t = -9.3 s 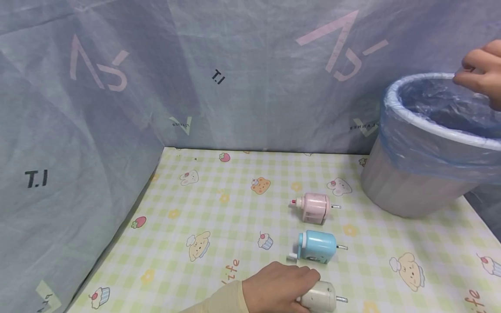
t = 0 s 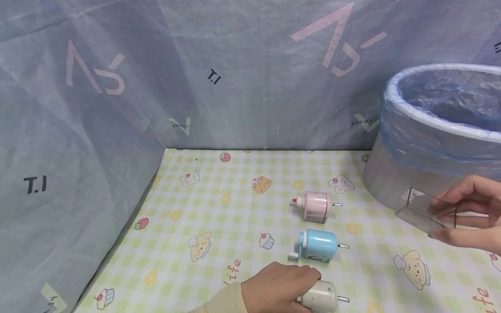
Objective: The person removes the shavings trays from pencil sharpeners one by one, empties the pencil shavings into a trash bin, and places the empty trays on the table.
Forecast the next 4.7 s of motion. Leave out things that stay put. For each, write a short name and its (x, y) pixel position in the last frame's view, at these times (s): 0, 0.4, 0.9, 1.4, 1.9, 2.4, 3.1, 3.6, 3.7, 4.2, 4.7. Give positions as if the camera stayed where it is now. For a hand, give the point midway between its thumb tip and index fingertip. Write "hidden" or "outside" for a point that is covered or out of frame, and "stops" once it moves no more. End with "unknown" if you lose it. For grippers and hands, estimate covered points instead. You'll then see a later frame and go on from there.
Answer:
clear gray shavings tray: (426, 212) (420, 222) (413, 230) (402, 243) (392, 254) (379, 273) (370, 287) (367, 292) stops
left hand: (314, 306) (314, 306) (315, 306) (314, 306) (315, 306) (315, 306) (314, 305) (313, 303) (314, 300) (318, 294) (314, 240)
right hand: (441, 217) (434, 228) (427, 239) (416, 252) (407, 264) (388, 281) (378, 293) (372, 298) (371, 298) (373, 290) (379, 257)

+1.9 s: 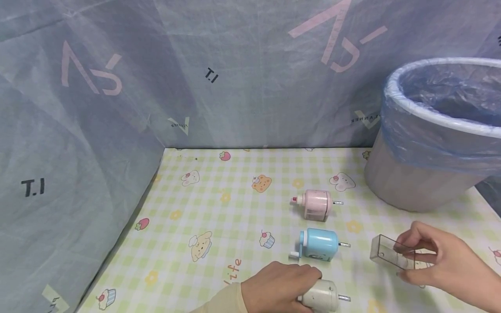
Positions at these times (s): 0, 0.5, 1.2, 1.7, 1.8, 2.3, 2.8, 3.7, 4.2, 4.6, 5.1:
clear gray shavings tray: (393, 253) (380, 272) (371, 286) (368, 291) stops
left hand: (316, 305) (315, 306) (315, 305) (314, 302) (315, 299) (319, 294) (314, 239) (324, 246) stops
right hand: (408, 262) (390, 280) (380, 291) (373, 297) (372, 297) (375, 289) (380, 256) (361, 250) (362, 253) (363, 256) (364, 259)

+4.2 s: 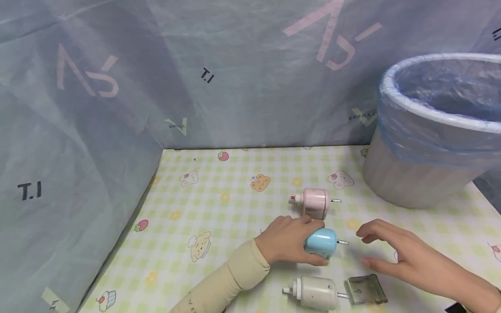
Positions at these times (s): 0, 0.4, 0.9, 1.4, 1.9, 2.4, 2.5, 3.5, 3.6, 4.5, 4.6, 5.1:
blue pencil sharpener: (319, 242) (319, 242) (319, 241) (320, 241) (318, 239) (317, 231) (317, 230) (321, 233) (322, 234) (321, 237) stops
left hand: (326, 247) (327, 248) (325, 247) (325, 247) (322, 245) (322, 237) (321, 238) (326, 242) (327, 243) (327, 248) stops
right hand: (360, 251) (361, 254) (363, 256) (367, 259) (367, 255) (362, 246) (361, 245) (338, 242) (336, 242) (333, 247) (334, 248) (337, 249)

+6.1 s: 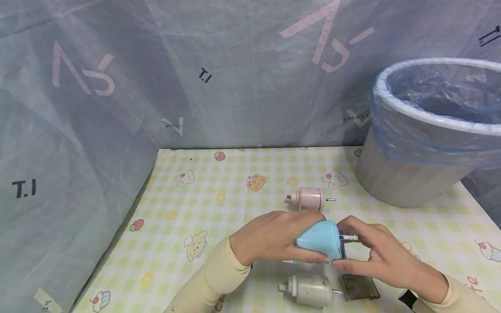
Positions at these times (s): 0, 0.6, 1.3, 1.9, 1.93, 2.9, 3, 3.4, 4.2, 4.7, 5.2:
blue pencil sharpener: (319, 239) (318, 241) (318, 244) (302, 233) (301, 233) (300, 233) (301, 233) (299, 233) (306, 238) (309, 239) (311, 243)
clear blue shavings tray: (341, 248) (342, 250) (343, 253) (353, 238) (354, 238) (361, 234) (361, 235) (364, 234) stops
left hand: (324, 249) (323, 250) (323, 252) (311, 239) (310, 239) (311, 238) (311, 238) (309, 238) (312, 245) stops
right hand: (334, 250) (335, 253) (337, 255) (358, 241) (359, 241) (366, 236) (366, 236) (369, 236) (372, 235) stops

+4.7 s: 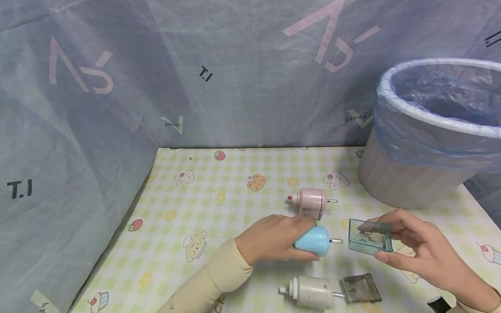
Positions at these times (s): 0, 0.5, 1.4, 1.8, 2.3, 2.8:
clear blue shavings tray: (370, 237) (370, 238) (370, 238) (373, 235) (381, 223) (387, 212)
right hand: (376, 240) (376, 241) (377, 241) (380, 238) (391, 227) (398, 211)

